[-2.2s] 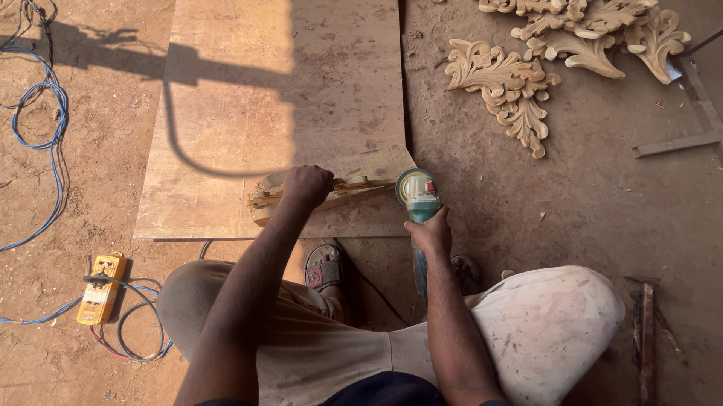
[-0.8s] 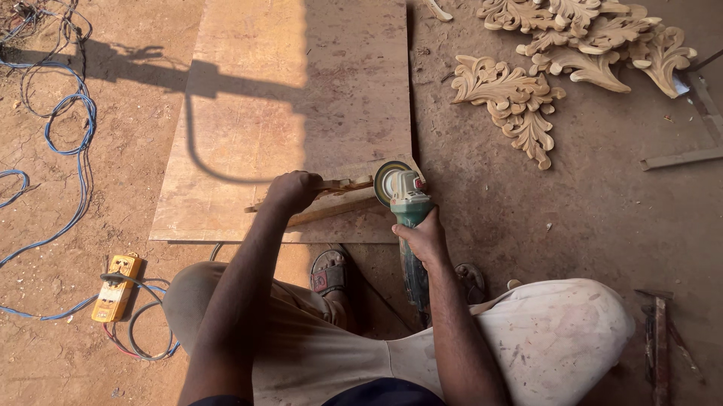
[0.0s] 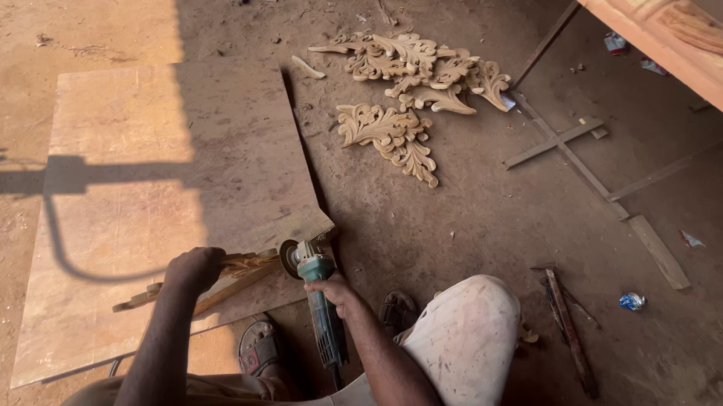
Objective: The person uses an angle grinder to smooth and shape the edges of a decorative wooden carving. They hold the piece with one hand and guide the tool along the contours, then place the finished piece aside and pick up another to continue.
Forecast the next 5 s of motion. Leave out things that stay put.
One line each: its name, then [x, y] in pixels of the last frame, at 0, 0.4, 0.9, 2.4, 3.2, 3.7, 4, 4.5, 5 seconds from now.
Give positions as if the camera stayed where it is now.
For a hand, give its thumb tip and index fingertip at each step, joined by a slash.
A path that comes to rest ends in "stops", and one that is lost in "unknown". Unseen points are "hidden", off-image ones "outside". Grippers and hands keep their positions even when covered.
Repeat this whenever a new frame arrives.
green angle grinder: [316, 274] [315, 277] [323, 267] [320, 269] [313, 272] [315, 269] [345, 247] [352, 254] [333, 257]
carved wooden leaf ornament with pointed stem: [220, 271] [199, 273] [185, 253] [202, 236] [192, 234] [198, 241] [210, 229] [230, 199] [240, 209]
left hand: [219, 264]/[222, 267] [201, 271]/[196, 269] [238, 245]/[238, 246] [273, 242]/[272, 235] [264, 239]/[264, 235] [213, 236]/[213, 236] [190, 256]/[186, 247] [212, 247]/[217, 240] [236, 245]/[235, 237]
right hand: [304, 288]/[307, 281] [305, 285]/[322, 258] [308, 283]/[333, 253] [308, 284]/[334, 260] [302, 285]/[314, 265] [301, 279]/[304, 271] [332, 255]/[337, 244] [340, 271]/[344, 243] [316, 271]/[330, 244]

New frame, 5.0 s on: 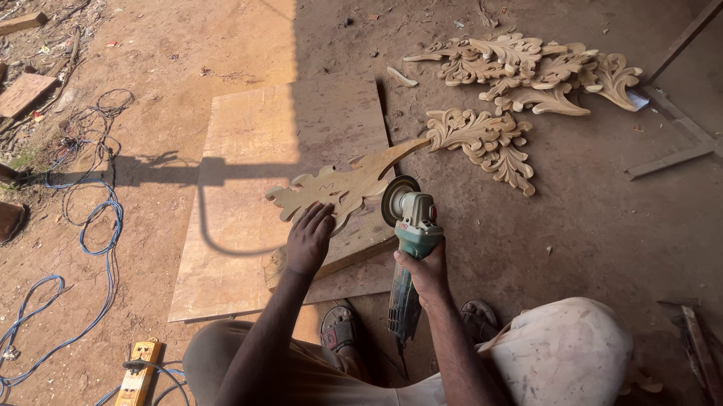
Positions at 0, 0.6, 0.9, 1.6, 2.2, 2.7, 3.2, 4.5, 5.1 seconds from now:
green angle grinder: [416, 244] [413, 246] [412, 244] [444, 241] [453, 262] [418, 264] [408, 260] stops
carved wooden leaf ornament with pointed stem: [337, 189] [332, 183] [330, 182] [313, 227] [319, 248] [305, 210] [333, 212] [341, 223] [335, 228]
left hand: [331, 220]/[330, 213] [325, 220]/[323, 215] [322, 221]/[320, 216] [334, 258]/[321, 234] [347, 233]/[334, 212] [312, 211]/[313, 203] [324, 217]/[332, 213] [333, 226]/[336, 219] [337, 226]/[338, 228]
right hand: [397, 254]/[415, 231] [408, 257]/[404, 244] [411, 256]/[402, 247] [435, 243]/[432, 242] [442, 263]/[440, 263] [403, 272]/[416, 249] [391, 273]/[408, 250] [396, 273]/[421, 247] [397, 275]/[433, 245]

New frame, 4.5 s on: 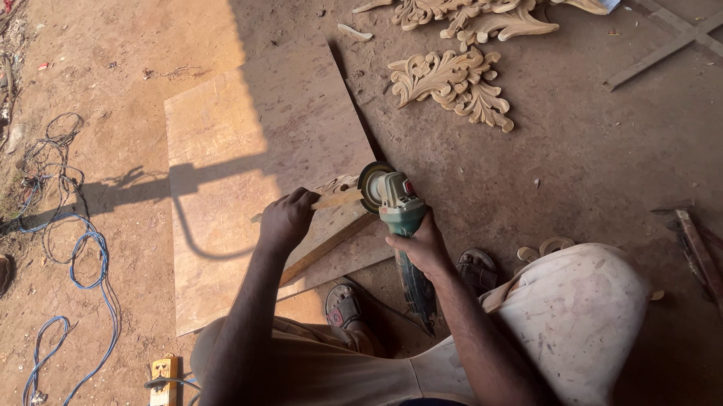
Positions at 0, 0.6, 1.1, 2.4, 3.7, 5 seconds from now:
green angle grinder: [403, 223] [403, 218] [411, 219] [409, 218] [412, 215] [446, 216]
carved wooden leaf ornament with pointed stem: [322, 200] [317, 206] [325, 206] [340, 210] [321, 201] [297, 231]
left hand: [314, 205]/[315, 197] [319, 203]/[321, 205] [324, 205]/[326, 207] [334, 214]/[334, 214] [320, 207]/[317, 199] [333, 273]/[324, 247]
right hand: [389, 236]/[410, 204] [391, 238]/[422, 199] [398, 236]/[428, 201] [402, 237]/[432, 200] [398, 232]/[417, 203] [429, 224]/[448, 197]

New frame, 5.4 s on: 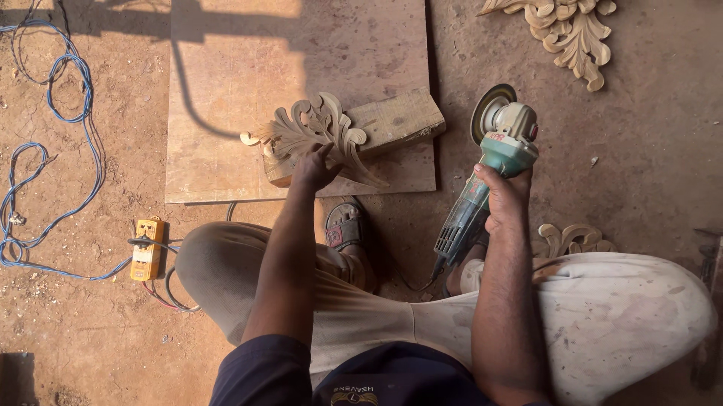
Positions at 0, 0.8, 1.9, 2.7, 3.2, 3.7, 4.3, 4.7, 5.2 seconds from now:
green angle grinder: [502, 162] [496, 168] [502, 160] [445, 167] [452, 165] [423, 160] [425, 162] [425, 160] [434, 162]
carved wooden leaf ornament with pointed stem: [315, 133] [301, 140] [298, 141] [372, 124] [382, 121] [390, 116] [365, 109] [365, 107] [372, 106]
left hand: [342, 170]/[335, 143] [353, 168]/[343, 127] [366, 179]/[366, 175] [367, 88]/[347, 114] [394, 77]/[372, 98] [412, 71]/[389, 91] [431, 71]/[412, 87] [437, 73]/[418, 86] [429, 70]/[410, 87]
right hand: [477, 168]/[506, 143] [474, 171]/[507, 147] [478, 163]/[508, 141] [425, 174]/[443, 156] [432, 170]/[442, 157] [408, 169]/[433, 158] [409, 169]/[438, 158] [409, 170]/[437, 159] [416, 167]/[441, 160]

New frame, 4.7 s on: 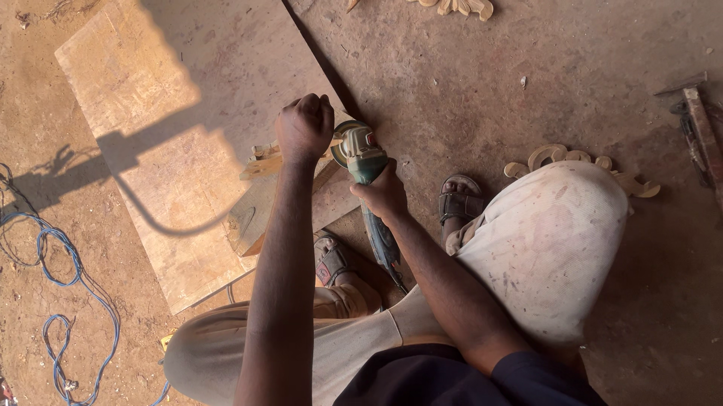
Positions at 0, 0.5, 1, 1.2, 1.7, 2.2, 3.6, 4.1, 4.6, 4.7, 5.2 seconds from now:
green angle grinder: [368, 171] [378, 168] [375, 167] [385, 163] [357, 176] [355, 178] [345, 172] [380, 159] [337, 149] [327, 158] [338, 171]
carved wooden leaf ornament with pointed stem: [277, 159] [282, 156] [285, 157] [263, 180] [269, 180] [269, 177] hidden [209, 173] [171, 171] [163, 170] [225, 181]
left hand: [325, 97]/[315, 117] [316, 98]/[307, 122] [235, 124]/[239, 153] [198, 168]/[218, 192] [217, 168]/[231, 192] [227, 165]/[233, 193] unknown
right hand: [355, 189]/[381, 164] [361, 182]/[387, 162] [358, 181]/[363, 168] [367, 177]/[380, 158] [344, 194]/[360, 165] [343, 197]/[361, 165] [336, 195]/[360, 163] [357, 177]/[363, 146] [317, 174]/[325, 140] [310, 182]/[322, 141] [322, 187]/[320, 160]

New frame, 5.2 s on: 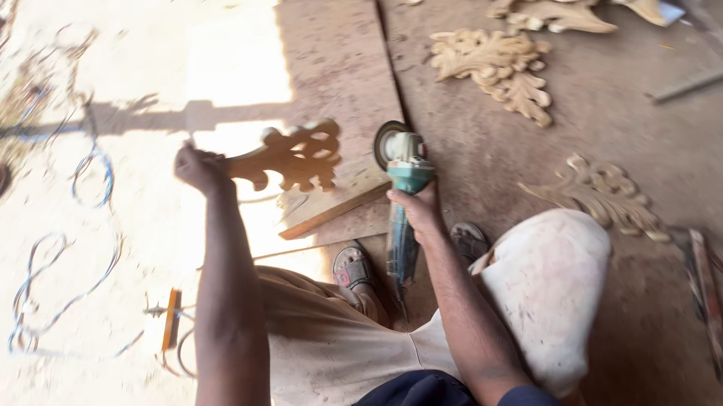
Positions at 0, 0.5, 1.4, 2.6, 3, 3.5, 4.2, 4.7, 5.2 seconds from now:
green angle grinder: [409, 184] [415, 185] [401, 199] [366, 205] [370, 201] [420, 173] [436, 172] [427, 180] [401, 189]
carved wooden leaf ornament with pointed stem: [291, 158] [297, 159] [308, 163] [271, 189] [269, 185] [309, 171] [334, 177] [328, 168] [330, 155]
left hand: [181, 142]/[192, 157] [218, 117]/[230, 143] [251, 115]/[256, 139] [228, 147]/[230, 174] [214, 150]/[221, 177] [225, 211]/[232, 213] [308, 221]/[307, 238] [304, 202]/[299, 202] [290, 185]/[289, 183]
right hand: [390, 191]/[397, 170] [395, 194]/[416, 170] [389, 211]/[396, 199] [354, 219]/[361, 195] [360, 214]/[365, 197] [405, 184]/[413, 169] [420, 182]/[435, 163] [410, 191]/[428, 163] [386, 207]/[412, 170]

